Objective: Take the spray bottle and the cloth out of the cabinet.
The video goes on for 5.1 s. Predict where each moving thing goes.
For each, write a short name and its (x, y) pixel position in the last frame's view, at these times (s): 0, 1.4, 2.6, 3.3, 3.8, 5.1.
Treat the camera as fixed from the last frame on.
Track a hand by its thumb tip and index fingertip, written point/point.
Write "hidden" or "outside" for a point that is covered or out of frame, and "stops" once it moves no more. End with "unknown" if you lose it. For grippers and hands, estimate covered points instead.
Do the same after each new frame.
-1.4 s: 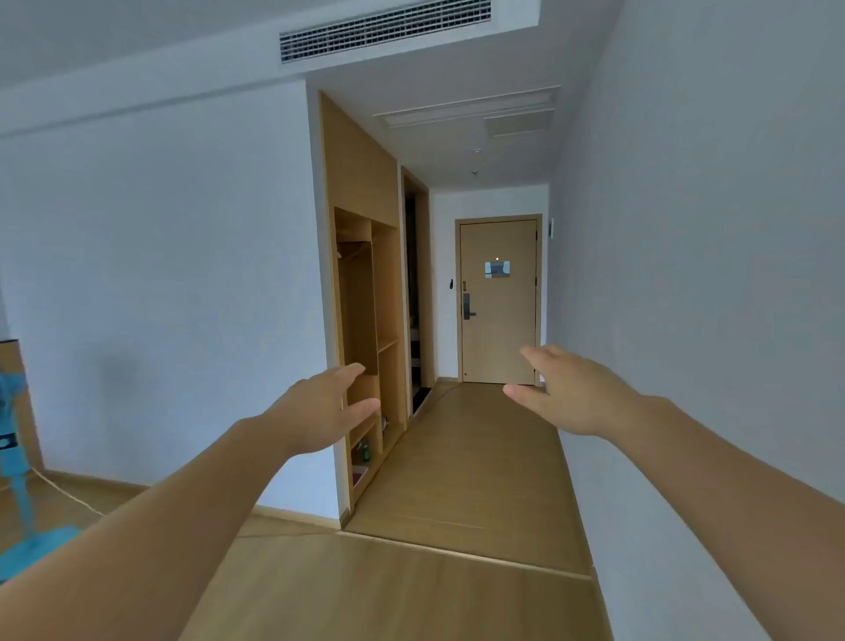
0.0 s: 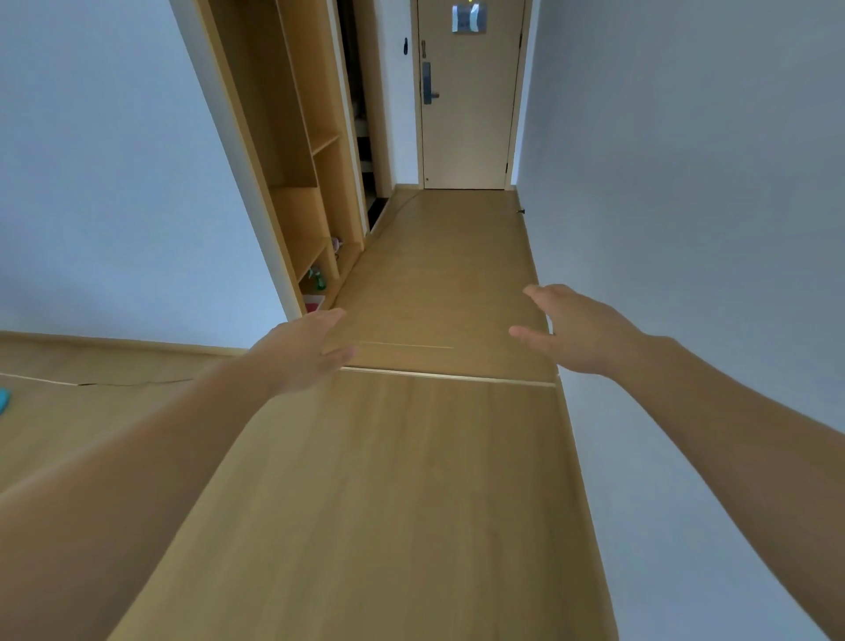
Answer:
left hand: (358, 345)/(345, 306) (396, 223)/(384, 211) (399, 186)/(387, 183) (366, 170)/(358, 169) (355, 164)/(342, 166) (306, 202)/(294, 204)
right hand: (511, 324)/(525, 283) (456, 198)/(457, 186) (437, 158)/(430, 151) (390, 148)/(382, 143) (366, 145)/(355, 142) (311, 186)/(302, 186)

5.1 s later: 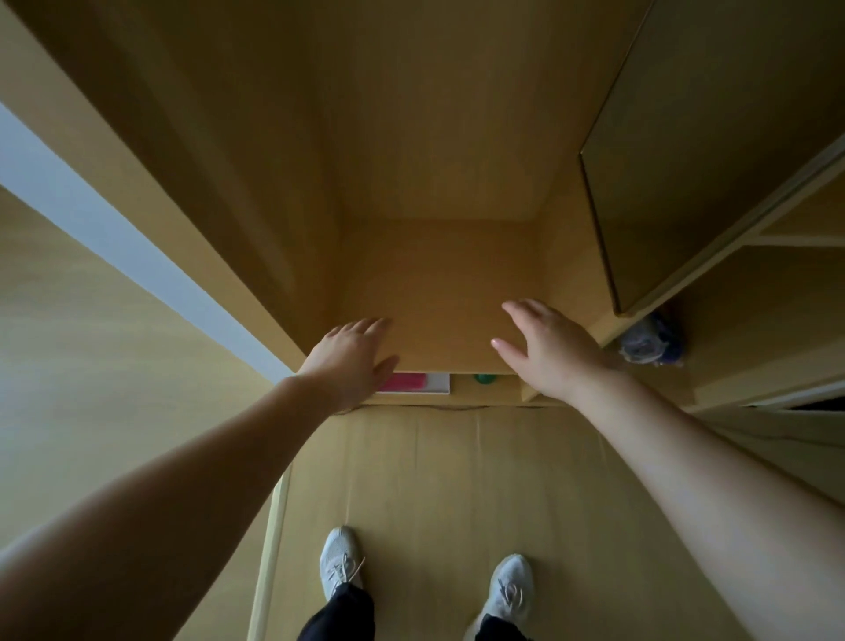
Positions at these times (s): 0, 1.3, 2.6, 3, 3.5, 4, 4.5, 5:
teal spray bottle: (485, 379) (485, 379) (444, 410) (419, 418) (375, 424) (369, 430) (368, 428) (412, 429)
pink cloth: (404, 382) (404, 382) (404, 382) (404, 382) (404, 382) (393, 375) (391, 376) (419, 412)
left hand: (399, 353)/(390, 312) (434, 406)/(436, 384) (435, 408)/(437, 382) (416, 417)/(420, 406) (381, 420)/(385, 411) (373, 425)/(374, 418) (374, 425)/(376, 417) (409, 427)/(412, 417)
right hand: (493, 335)/(502, 297) (474, 395)/(482, 377) (445, 404)/(444, 398) (419, 415)/(420, 406) (403, 386)/(403, 372) (400, 385)/(397, 380) (408, 373)/(404, 372) (428, 400)/(422, 401)

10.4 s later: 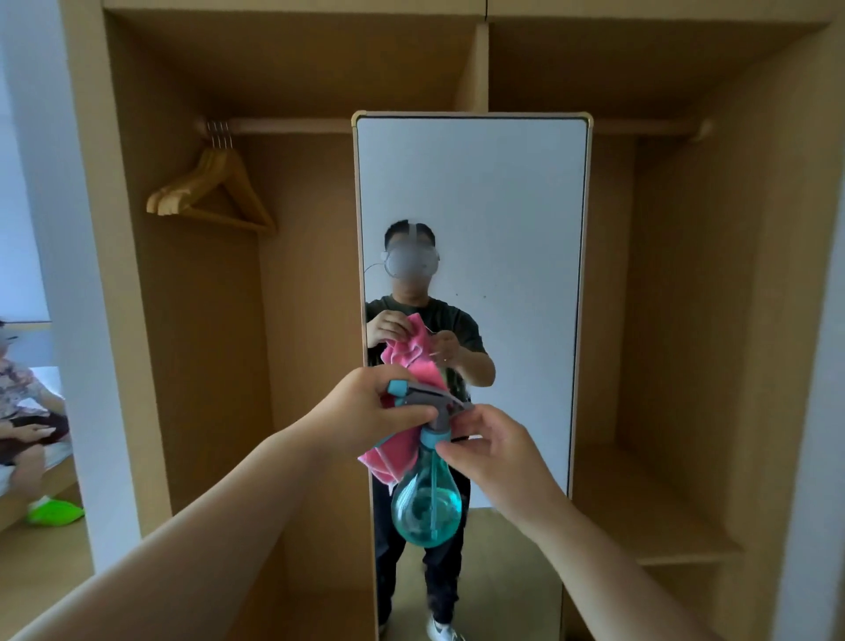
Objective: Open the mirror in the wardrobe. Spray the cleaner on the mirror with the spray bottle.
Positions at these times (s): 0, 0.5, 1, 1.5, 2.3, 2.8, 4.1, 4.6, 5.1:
teal spray bottle: (429, 476) (454, 457) (467, 443) (477, 336) (522, 311) (585, 328) (629, 433) (618, 453) (566, 461)
pink cloth: (397, 443) (399, 428) (417, 420) (357, 348) (340, 353) (386, 358) (412, 417) (396, 425) (351, 430)
left hand: (431, 409)/(433, 396) (426, 390)/(416, 392) (445, 377)/(424, 391) (353, 325)/(364, 315) (336, 332)/(348, 322) (381, 336)/(393, 328) (410, 399)/(422, 391) (394, 404)/(405, 397) (350, 410)/(361, 404)
right hand: (435, 444)/(442, 423) (440, 414)/(440, 391) (444, 371)/(434, 350) (449, 258)/(443, 255) (500, 240)/(511, 243) (563, 260)/(558, 254) (601, 357)/(602, 346) (583, 378)/(582, 370) (527, 389)/(532, 402)

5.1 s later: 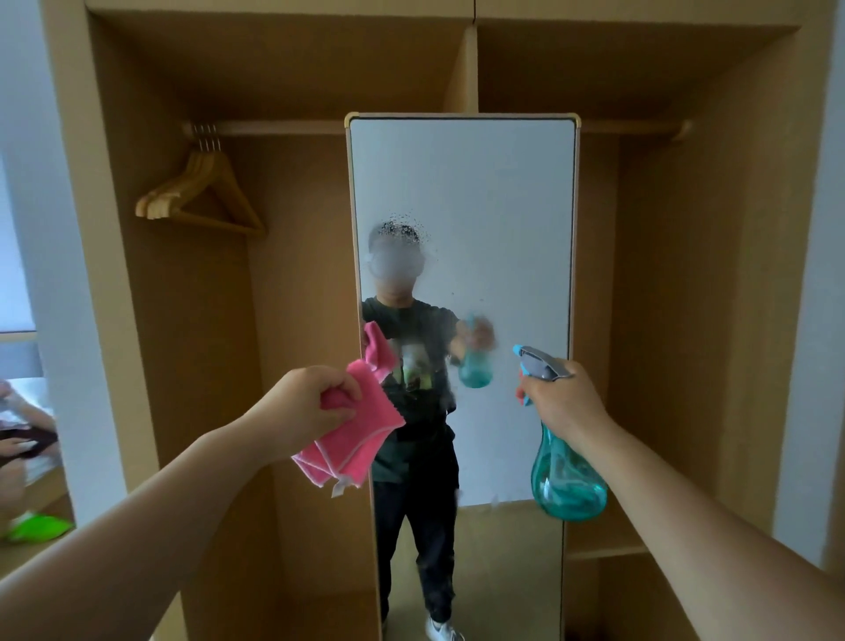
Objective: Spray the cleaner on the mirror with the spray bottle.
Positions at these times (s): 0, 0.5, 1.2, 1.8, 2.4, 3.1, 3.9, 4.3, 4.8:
teal spray bottle: (565, 452) (505, 442) (476, 517) (477, 574) (522, 572) (604, 578) outside outside outside
pink cloth: (354, 428) (321, 437) (310, 486) (314, 538) (350, 532) (412, 525) (402, 582) (394, 625) (372, 632)
left hand: (352, 409)/(363, 402) (317, 416)/(330, 408) (308, 465)/(320, 457) (311, 517)/(323, 508) (346, 515)/(358, 509) (406, 508)/(418, 501) (397, 562)/(411, 556) (387, 606)/(401, 602) (364, 613)/(378, 607)
right hand: (525, 383)/(530, 396) (465, 373)/(472, 381) (438, 441)/(445, 449) (437, 493)/(445, 504) (487, 497)/(488, 494) (567, 498)/(567, 492) (585, 585)/(577, 570) (585, 613)/(577, 595) (557, 619)/(548, 595)

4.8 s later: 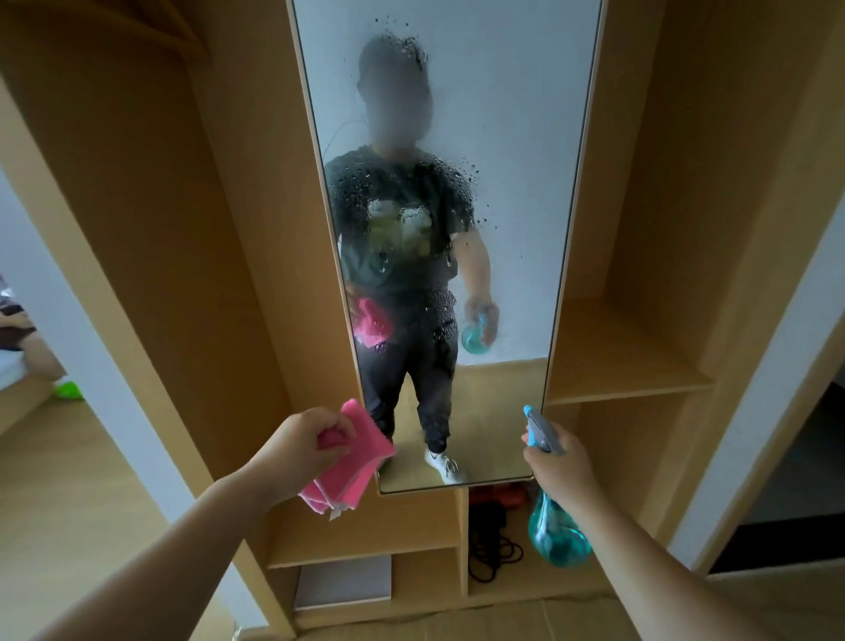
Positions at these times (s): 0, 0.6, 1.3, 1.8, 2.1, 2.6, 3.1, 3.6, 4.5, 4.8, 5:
teal spray bottle: (556, 510) (492, 515) (456, 540) (455, 583) (466, 596) (493, 586) (553, 583) (598, 578) (698, 412) (705, 349) (695, 321)
pink cloth: (351, 460) (308, 470) (297, 492) (322, 523) (333, 537) (355, 527) (416, 510) (453, 500) (601, 422) (623, 386) (631, 362)
left hand: (343, 446)/(355, 441) (304, 455)/(312, 450) (294, 479)/(301, 473) (319, 512)/(328, 506) (327, 529)/(338, 524) (350, 519)/(359, 514) (409, 505)/(422, 499) (445, 493)/(459, 487) (594, 412)/(607, 408) (617, 376)/(631, 372) (623, 353)/(636, 349)
right hand: (530, 449)/(523, 430) (458, 456)/(452, 445) (426, 480)/(432, 483) (426, 529)/(417, 518) (434, 538)/(424, 529) (467, 528)/(455, 516) (520, 521)/(510, 496) (560, 512)/(558, 501) (666, 389)/(684, 365) (694, 329)/(703, 307) (679, 302)/(687, 279)

